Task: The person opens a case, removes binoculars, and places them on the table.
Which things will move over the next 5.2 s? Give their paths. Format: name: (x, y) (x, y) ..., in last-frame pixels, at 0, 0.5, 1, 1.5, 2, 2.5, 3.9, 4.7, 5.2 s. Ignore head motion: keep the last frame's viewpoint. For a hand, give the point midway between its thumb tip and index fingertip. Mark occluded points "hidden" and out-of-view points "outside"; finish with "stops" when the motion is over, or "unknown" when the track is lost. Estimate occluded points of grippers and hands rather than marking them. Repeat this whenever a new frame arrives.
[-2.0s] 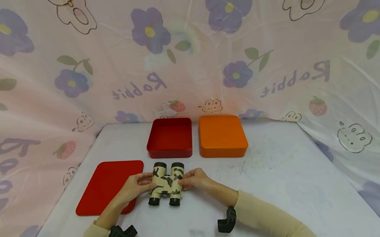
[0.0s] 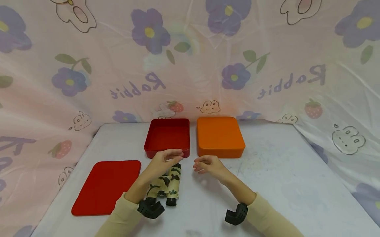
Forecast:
left hand: (183, 157) (193, 150) (201, 143) (205, 140) (206, 135) (206, 134) (201, 136) stops
right hand: (197, 164) (208, 155) (215, 149) (225, 141) (233, 136) (244, 131) stops

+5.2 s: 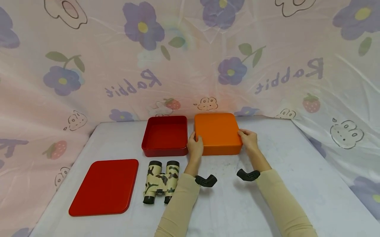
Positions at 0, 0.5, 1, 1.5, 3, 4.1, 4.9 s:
orange square lid: (217, 129) (217, 129) (217, 129) (217, 128) (221, 126) (229, 125) (238, 130)
left hand: (199, 134) (198, 134) (198, 134) (198, 134) (200, 128) (208, 129) (218, 136)
right hand: (241, 130) (241, 130) (241, 131) (241, 131) (246, 127) (255, 127) (265, 130)

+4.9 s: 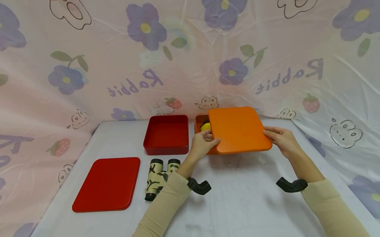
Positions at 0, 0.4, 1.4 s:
orange square lid: (239, 129) (244, 132) (258, 143)
left hand: (219, 135) (222, 138) (234, 150)
right hand: (265, 129) (271, 131) (287, 142)

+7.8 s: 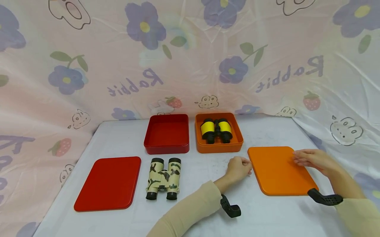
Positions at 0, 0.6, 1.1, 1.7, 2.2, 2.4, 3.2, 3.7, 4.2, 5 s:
left hand: (255, 166) (247, 153) (238, 141) (225, 129) (214, 124) (211, 123) (206, 121) (207, 123) unknown

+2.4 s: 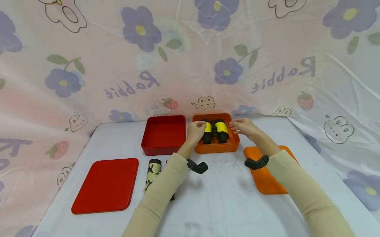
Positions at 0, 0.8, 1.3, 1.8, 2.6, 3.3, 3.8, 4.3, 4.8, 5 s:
right hand: (233, 122) (228, 125) (227, 126) (228, 127) (228, 130) (229, 124) (229, 121) (233, 121) stops

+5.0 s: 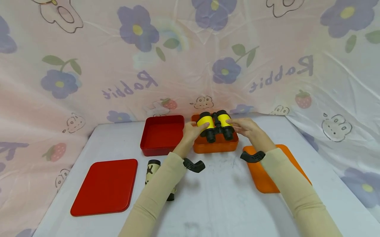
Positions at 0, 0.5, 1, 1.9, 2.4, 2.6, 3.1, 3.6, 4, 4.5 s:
yellow and black binoculars: (216, 124) (216, 125) (216, 129) (219, 141) (221, 147) (221, 150) (222, 154) (222, 159) (222, 163) (221, 168)
left hand: (203, 123) (203, 125) (202, 128) (206, 139) (208, 147) (208, 150) (208, 153) (208, 157) (208, 161) (208, 166)
right hand: (234, 120) (235, 121) (235, 124) (238, 136) (238, 143) (237, 146) (237, 150) (238, 155) (238, 160) (237, 163)

